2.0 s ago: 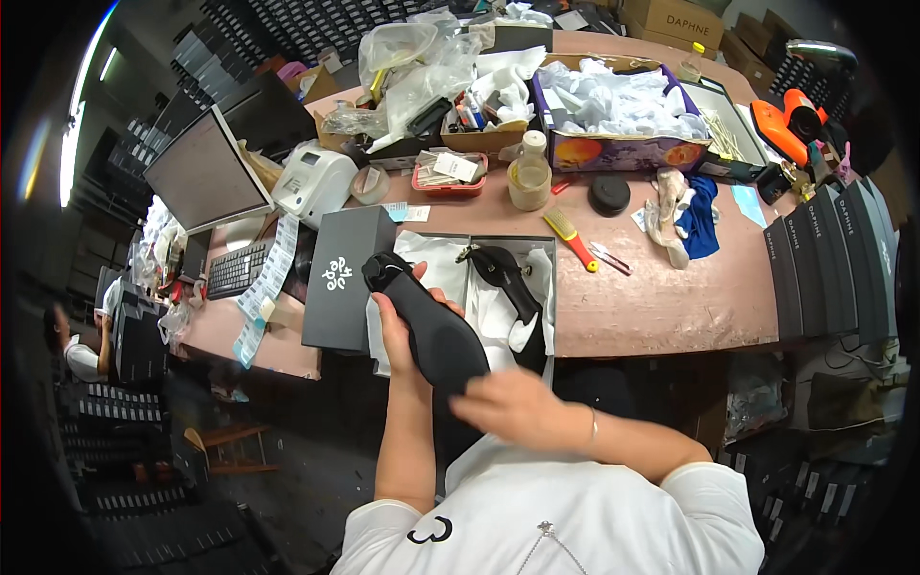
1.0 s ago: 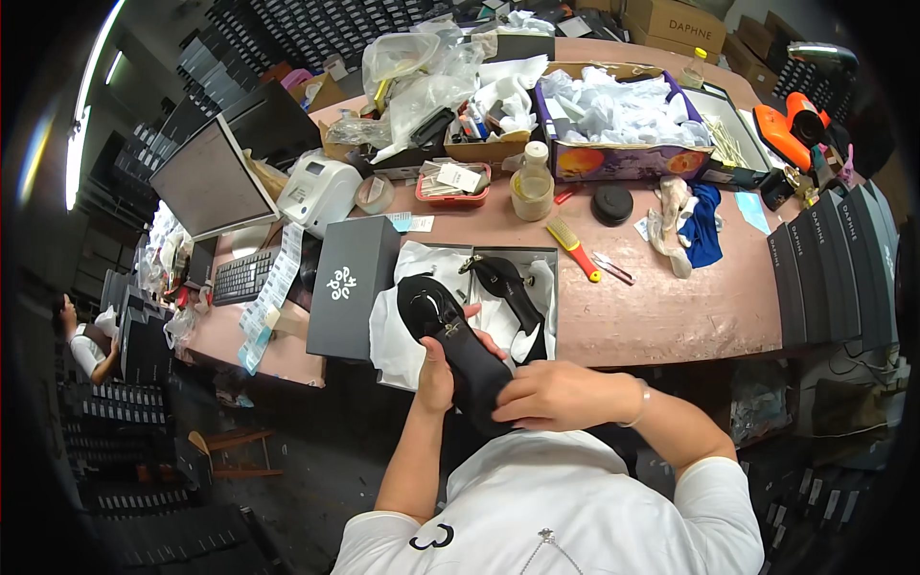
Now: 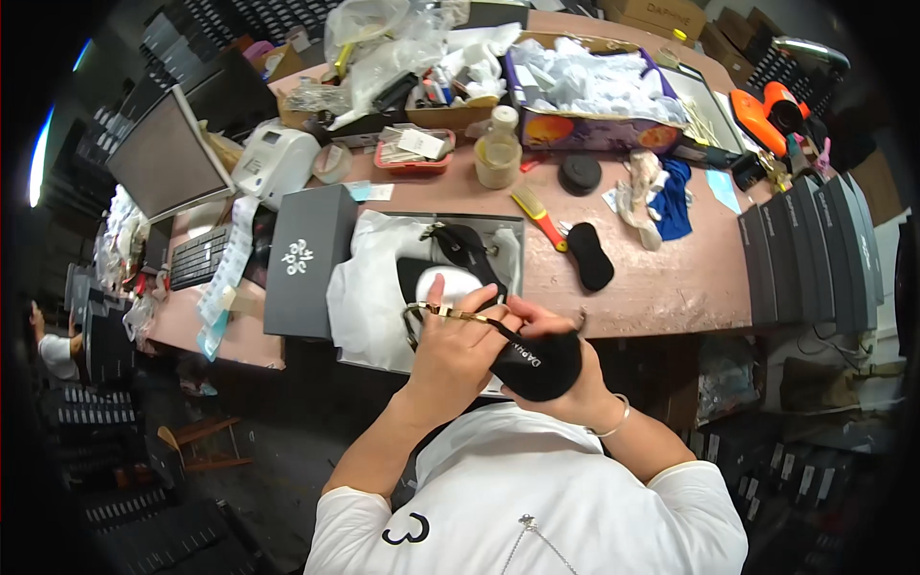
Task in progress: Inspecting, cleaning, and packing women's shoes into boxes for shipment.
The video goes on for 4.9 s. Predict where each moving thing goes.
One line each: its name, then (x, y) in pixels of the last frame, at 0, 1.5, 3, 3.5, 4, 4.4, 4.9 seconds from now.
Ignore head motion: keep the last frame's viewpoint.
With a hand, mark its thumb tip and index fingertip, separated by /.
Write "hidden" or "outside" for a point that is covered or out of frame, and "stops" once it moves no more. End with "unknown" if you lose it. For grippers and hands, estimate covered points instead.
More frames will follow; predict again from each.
black ankle-strap shoe: (489, 328) (467, 277) (425, 367) (322, 320) (465, 283) (451, 297) (457, 307)
yellow and red brush: (539, 217) (539, 217) hidden (515, 271) (550, 229) stops
left hand: (489, 348)/(506, 324) (399, 325)/(406, 292) (365, 311)/(396, 315) (341, 328)/(369, 317) (468, 328)/(498, 356) (420, 263)/(409, 261) (373, 223)/(370, 228)
right hand: (503, 391)/(520, 330) (501, 317)/(499, 286) (443, 378)/(446, 374) (524, 311)/(520, 288) (505, 341)/(488, 309) (492, 361)/(474, 326) (477, 401)/(492, 380)

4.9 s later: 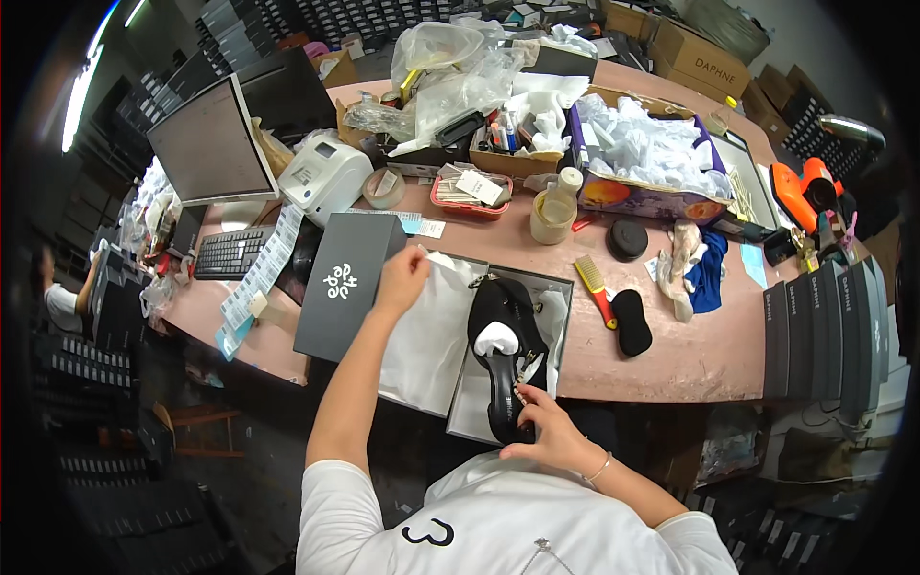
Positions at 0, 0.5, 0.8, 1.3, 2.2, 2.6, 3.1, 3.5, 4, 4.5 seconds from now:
black ankle-strap shoe: (500, 356) (505, 359) (519, 367) (524, 370) (622, 352) (652, 337) (581, 361) (545, 392) (480, 412) (500, 374)
white dust bag: (428, 323) (423, 276) (417, 272) (417, 272) (487, 230) (408, 148) (426, 292) (421, 302) (416, 325) (420, 346)
left hand: (425, 258)/(421, 262) (389, 268)/(380, 258) (466, 375)/(459, 346) (524, 371)/(516, 350) (475, 191)/(474, 177) (308, 140)/(310, 141) (419, 356)/(407, 352) (397, 344)/(398, 324) (389, 370)/(365, 336) (400, 360)/(386, 344)
right hand: (506, 449)/(522, 430) (489, 435)/(497, 407) (506, 430)/(502, 417) (522, 461)/(532, 396) (659, 425)/(616, 390) (689, 387)/(659, 367) (568, 453)/(570, 422) (592, 465)/(570, 435) (507, 441)/(489, 415) (584, 371)/(545, 368)

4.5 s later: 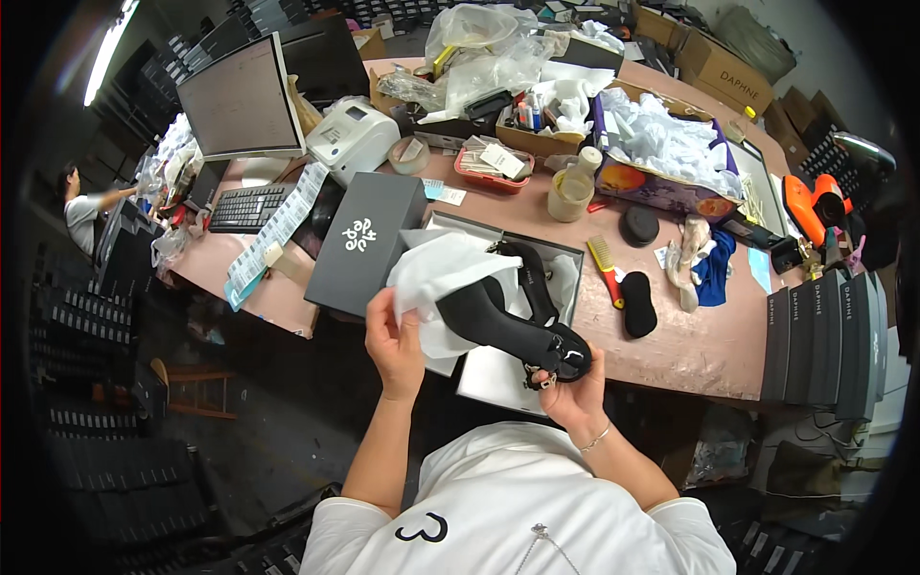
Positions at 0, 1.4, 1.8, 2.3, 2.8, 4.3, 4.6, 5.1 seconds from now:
black ankle-strap shoe: (510, 331) (673, 331) (683, 347) stops
black ankle-strap shoe: (535, 280) (522, 304) (535, 323) (559, 309) (536, 325) (569, 309) (563, 311) (632, 343)
white dust bag: (438, 287) (695, 315) stops
white dust bag: (562, 280) (562, 280) (562, 280) (562, 280) (562, 280) hidden hidden (533, 305)
left hand: (413, 310)/(401, 293) (536, 289)/(525, 282) (530, 369)/(544, 335) (532, 361)/(525, 311) (527, 360)/(540, 355) (572, 334)/(590, 326) (570, 327)/(585, 336) (508, 283)/(510, 263)
right hand: (591, 341)/(553, 333) (655, 352)/(657, 335) (619, 365)/(637, 268) (555, 426)/(558, 379) (520, 454)/(525, 388) (623, 378)/(619, 369) (606, 432)/(609, 374) (653, 421)/(641, 399)

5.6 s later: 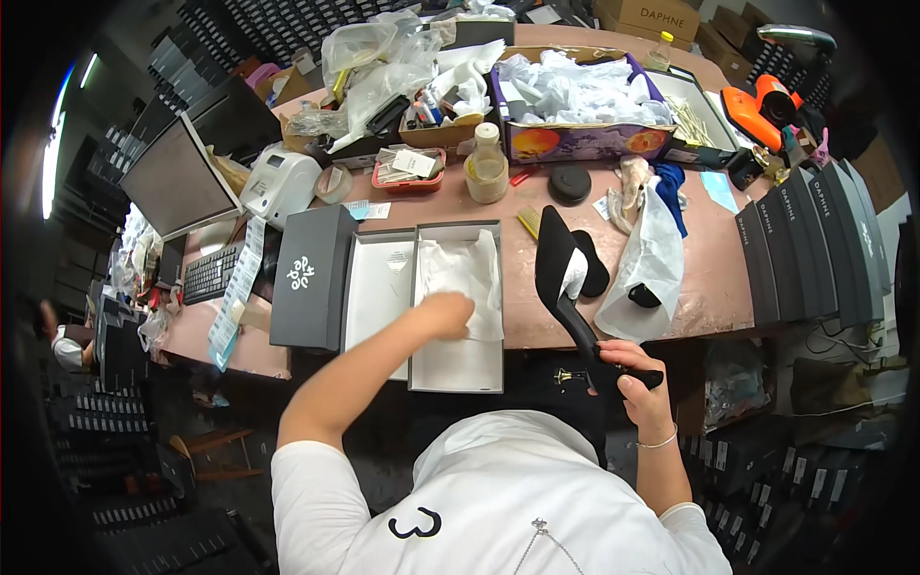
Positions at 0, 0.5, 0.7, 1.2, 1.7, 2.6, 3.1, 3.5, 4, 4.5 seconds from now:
black ankle-strap shoe: (572, 302) (565, 313) (566, 306) (559, 342) (537, 309) (603, 337) (607, 367) hidden hidden hidden
white dust bag: (463, 280) (456, 291) (371, 202) (456, 269) (454, 283) (511, 268) (490, 296) (535, 284) (535, 273) (387, 256)
left hand: (470, 311)/(465, 304) (452, 310)/(459, 315) (348, 224)/(354, 225) (419, 287)/(415, 284) (424, 308)/(423, 300) (545, 373)/(557, 357) (410, 285)/(415, 264) (535, 403)/(549, 387) (551, 391)/(543, 372) (390, 323)/(406, 310)
right hand: (620, 381)/(603, 357) (630, 372)/(600, 354) (646, 371)/(610, 353) (646, 381)/(608, 372) (586, 304)/(550, 306) (588, 325)/(566, 307) (571, 364)/(560, 349) (533, 352)/(533, 325) (532, 356)/(537, 318) (447, 378)/(438, 332)

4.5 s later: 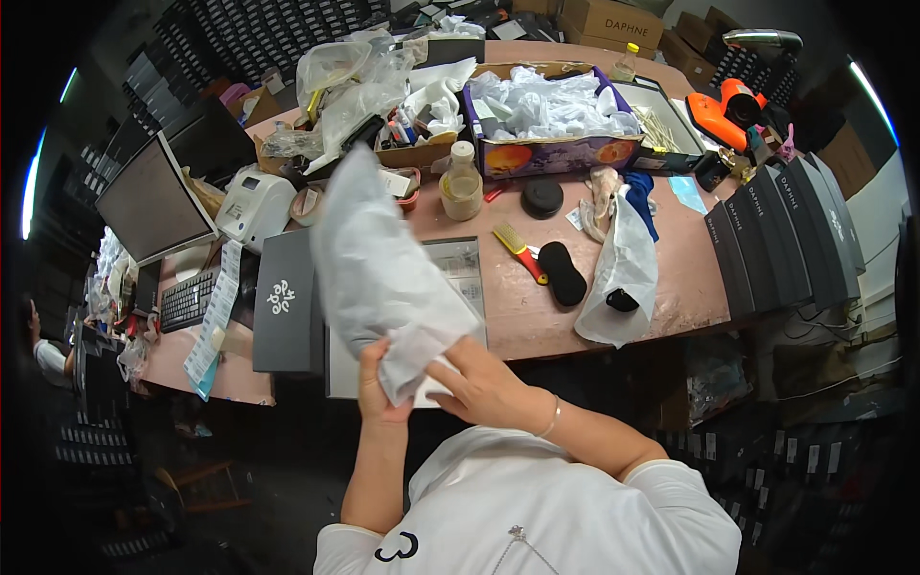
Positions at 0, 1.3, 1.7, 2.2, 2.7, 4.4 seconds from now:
black ankle-strap shoe: (621, 300) (624, 298) (589, 307) (486, 324) hidden hidden
white dust bag: (622, 273) (627, 269) (598, 270) (479, 315) (454, 318) (458, 327)
white dust bag: (381, 276) (473, 347) (458, 352) (458, 352) hidden hidden
gray shoebox base: (448, 309) (448, 309) (448, 309) (448, 309) (448, 309) (459, 326)
gray shoebox lid: (346, 362) (346, 362) (346, 362) (346, 362) (346, 362) (331, 330)
left hand: (379, 343)/(393, 330) (461, 321)/(471, 312) (546, 288)/(582, 306) (451, 288)/(432, 250) (436, 296)/(449, 288) (277, 390)/(294, 377)
right hand: (439, 395)/(427, 350) (635, 290)/(633, 271) (630, 291)/(613, 275) (523, 389)/(519, 317) (465, 332)/(451, 302) (504, 351)/(497, 326)

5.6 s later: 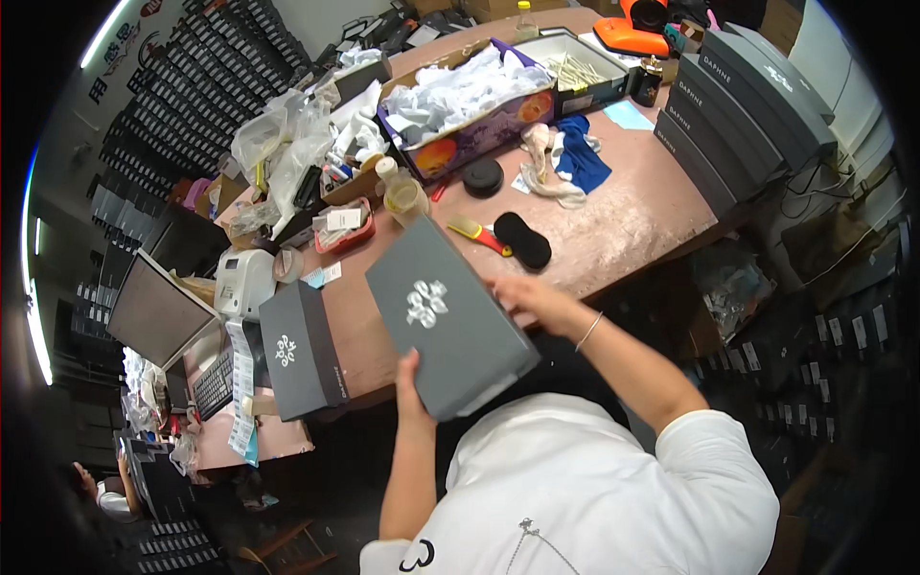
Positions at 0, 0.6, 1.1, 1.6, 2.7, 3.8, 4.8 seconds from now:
gray shoebox base: (460, 328) (463, 327) (482, 287) (802, 60) (758, 56) stops
gray shoebox lid: (443, 313) (431, 311) (432, 258) (793, 25) (767, 36) stops
gray shoebox lid: (290, 352) (290, 352) (290, 352) (290, 352) (304, 348) (354, 375) (344, 354)
gray shoebox base: (323, 342) (323, 342) (323, 342) (323, 342) (332, 365) (443, 313) (448, 322)
black shoe with beige insole: hidden hidden hidden hidden hidden (452, 291) (445, 251)
left hand: (412, 352)/(432, 334) (397, 333)/(442, 314) (391, 298)/(431, 272) (657, 260)/(643, 166) (326, 387)/(318, 382) (310, 386)/(307, 376) (458, 341)/(451, 322)
right hand: (495, 286)/(485, 282) (504, 271)/(482, 254) (514, 347)/(455, 369) unknown

